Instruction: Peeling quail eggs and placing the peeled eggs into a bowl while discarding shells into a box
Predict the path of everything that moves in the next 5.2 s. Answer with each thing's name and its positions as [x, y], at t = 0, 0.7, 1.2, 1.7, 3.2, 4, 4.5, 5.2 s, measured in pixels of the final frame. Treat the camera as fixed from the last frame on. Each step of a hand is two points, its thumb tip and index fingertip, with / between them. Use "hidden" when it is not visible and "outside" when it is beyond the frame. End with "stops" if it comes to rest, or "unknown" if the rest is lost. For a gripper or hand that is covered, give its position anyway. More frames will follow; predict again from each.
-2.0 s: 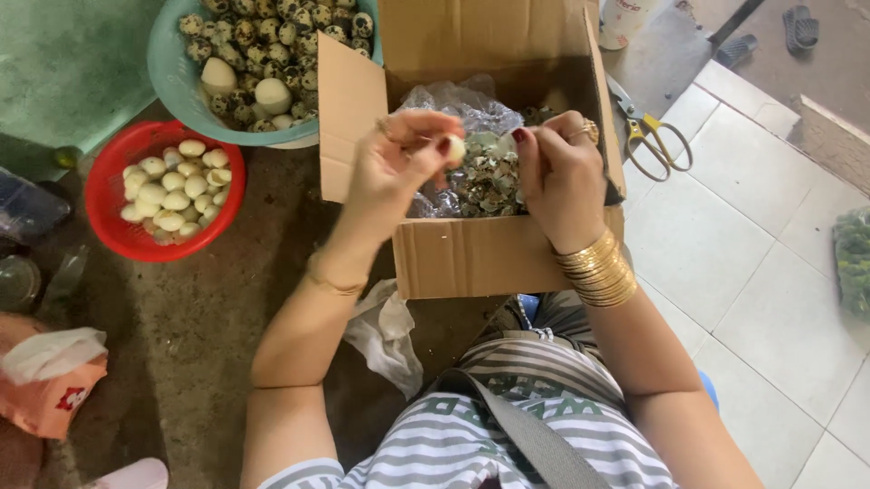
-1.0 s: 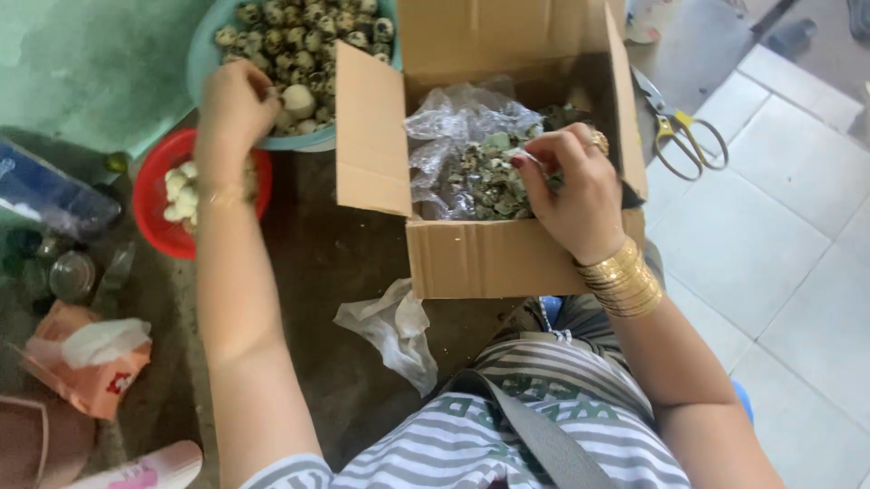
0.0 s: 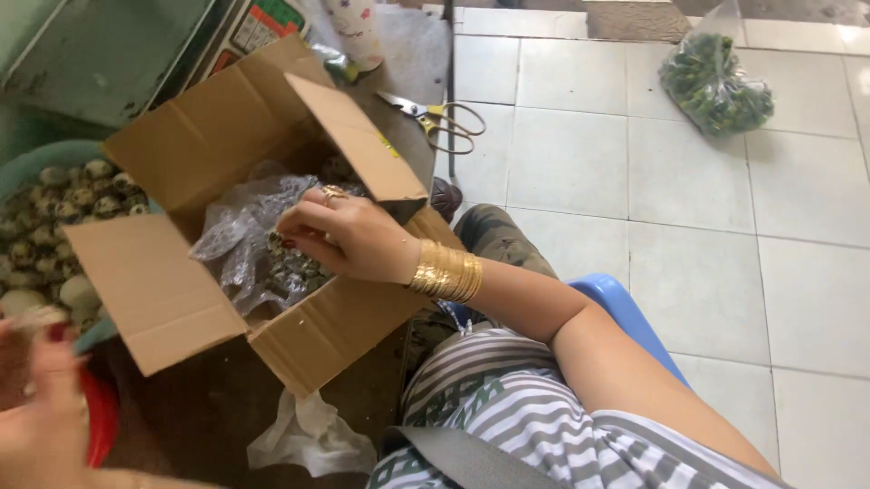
quail egg: [38, 323] [275, 254] [286, 252] [274, 245] [280, 247] [276, 240] [265, 242] [266, 230]
left hand: [64, 320]/[55, 356] [280, 261]/[270, 237] [286, 268]/[269, 240] [271, 256]/[267, 229] [285, 263]/[271, 231] [289, 255]/[263, 232] [288, 243]/[255, 236] [259, 233]/[257, 214]
right hand: [291, 239]/[283, 233] [294, 234]/[283, 239] [312, 227]/[311, 232] [292, 239]/[281, 239] [307, 198]/[302, 201] [297, 200]/[280, 206] [276, 231]/[257, 228] [288, 209]/[272, 206]

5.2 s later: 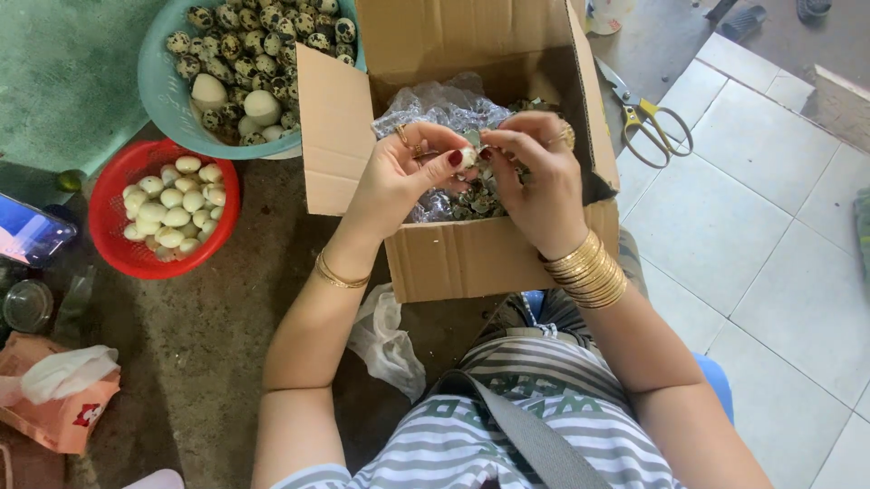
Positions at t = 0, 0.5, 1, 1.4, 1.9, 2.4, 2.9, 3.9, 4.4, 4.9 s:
quail egg: [465, 158] [466, 159] [466, 154] [474, 166] [401, 153] hidden hidden hidden hidden hidden
quail egg: hidden hidden hidden hidden hidden hidden hidden [466, 149] [470, 165] [483, 163]
left hand: [462, 157]/[464, 138] [461, 155]/[461, 142] [464, 161]/[461, 134] [471, 166]/[471, 143] [386, 148]/[405, 129] [176, 120]/[173, 111] [267, 80]/[267, 70] [456, 163]/[464, 140] [468, 176]/[471, 143] [481, 180]/[475, 149]
right hand: [494, 149]/[484, 138] [484, 159]/[469, 142] [501, 147]/[486, 148] [504, 144]/[485, 147] [508, 130]/[496, 123] [474, 166]/[464, 159] [483, 167]/[478, 152] [489, 150]/[481, 150] [510, 135]/[512, 144] [498, 149]/[481, 145]

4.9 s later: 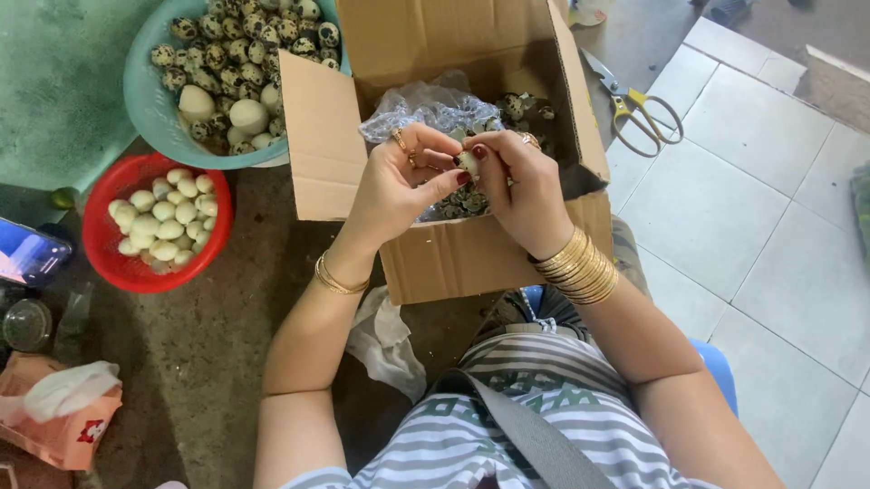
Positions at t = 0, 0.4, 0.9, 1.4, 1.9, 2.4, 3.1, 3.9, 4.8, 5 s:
quail egg: [468, 163] [456, 149] [460, 143] [453, 150] [454, 138] [312, 119] hidden hidden hidden hidden
quail egg: hidden hidden hidden hidden hidden hidden hidden [223, 112] [459, 150] [452, 152]
left hand: [467, 179]/[459, 150] [461, 168]/[458, 129] [468, 163]/[455, 131] [445, 145]/[451, 128] [440, 133]/[458, 126] [311, 131]/[297, 94] [312, 54]/[304, 9] [246, 118]/[238, 99] [454, 142]/[458, 135] [449, 146]/[452, 138]
right hand: [481, 148]/[465, 145] [497, 127]/[488, 131] [486, 135]/[468, 123] [493, 126]/[478, 121] [468, 149]/[460, 122] [489, 134]/[482, 125] [481, 143]/[477, 129] [487, 143]/[488, 131] [477, 152]/[467, 141] [473, 153]/[463, 145]

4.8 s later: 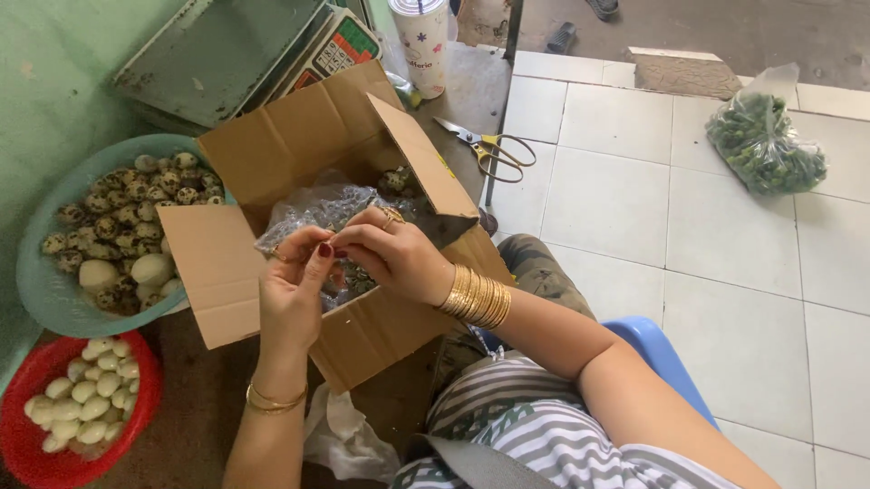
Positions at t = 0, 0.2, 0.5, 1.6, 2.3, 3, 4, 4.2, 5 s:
quail egg: [330, 250] [327, 253] [333, 251] [332, 239] [329, 243] [318, 241] [325, 243] [332, 243] [326, 233]
left hand: [324, 245]/[329, 237] [323, 249]/[327, 240] [331, 253]/[333, 240] [340, 252]/[320, 228] [341, 255]/[323, 232] [330, 254]/[298, 209] [315, 241]/[317, 231] stops
right hand: [345, 247]/[332, 242] [344, 248]/[333, 244] [345, 243]/[340, 240] [355, 212]/[343, 217] [347, 224]/[331, 228] [328, 238]/[316, 226] [335, 235]/[314, 226] [343, 225]/[330, 226] [334, 225]/[315, 215]

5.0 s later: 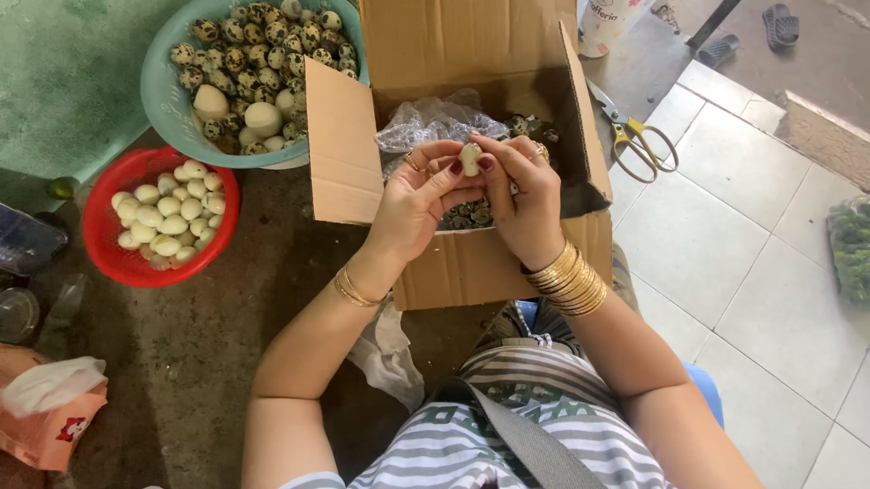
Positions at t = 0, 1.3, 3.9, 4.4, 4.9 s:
quail egg: hidden hidden [427, 172] [466, 176] [475, 160]
left hand: [456, 166]/[460, 148] [447, 154]/[458, 144] [441, 173]/[427, 146] [455, 177]/[451, 161] [478, 176]/[472, 143]
right hand: [488, 155]/[473, 136] [477, 159]/[470, 153] [487, 191]/[478, 161] [492, 176]/[485, 159] [493, 146]/[494, 148]

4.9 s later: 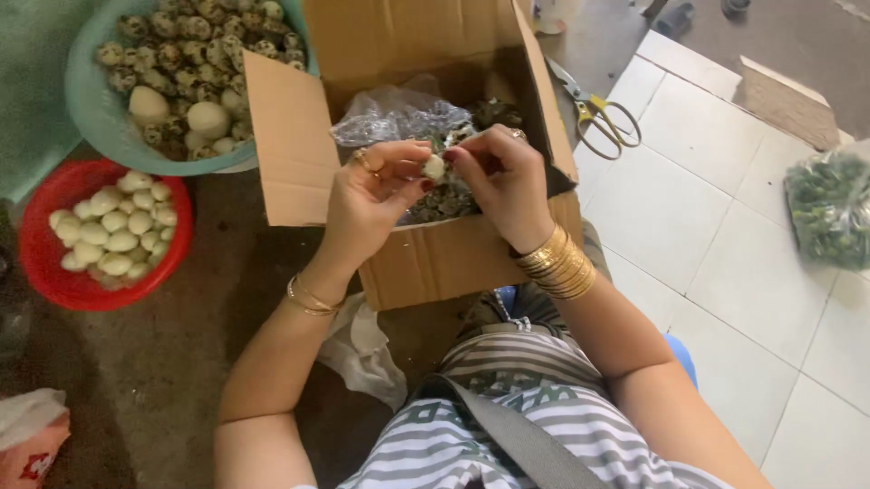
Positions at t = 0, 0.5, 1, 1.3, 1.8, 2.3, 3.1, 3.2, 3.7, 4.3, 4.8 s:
quail egg: [434, 167] [442, 170] [418, 168] [419, 175] [425, 164] [432, 168] [415, 159] [419, 161] [407, 158] hidden hidden
left hand: [438, 184]/[429, 150] [438, 185]/[429, 159] [436, 188]/[414, 157] [440, 190]/[417, 166] [429, 186]/[419, 141] [436, 184]/[419, 139] [419, 167]/[419, 140] [422, 170]/[419, 138] [406, 163]/[409, 135] [139, 121]/[120, 96] [246, 79]/[254, 86]
right hand: [451, 150]/[453, 152] [459, 150]/[444, 154] [439, 164]/[433, 157] [443, 165]/[431, 163] [462, 138]/[448, 138] [453, 143]/[439, 146] [436, 160]/[425, 145] [435, 160]/[426, 147] [455, 144]/[440, 139] [433, 176]/[424, 160] [434, 175]/[426, 151]

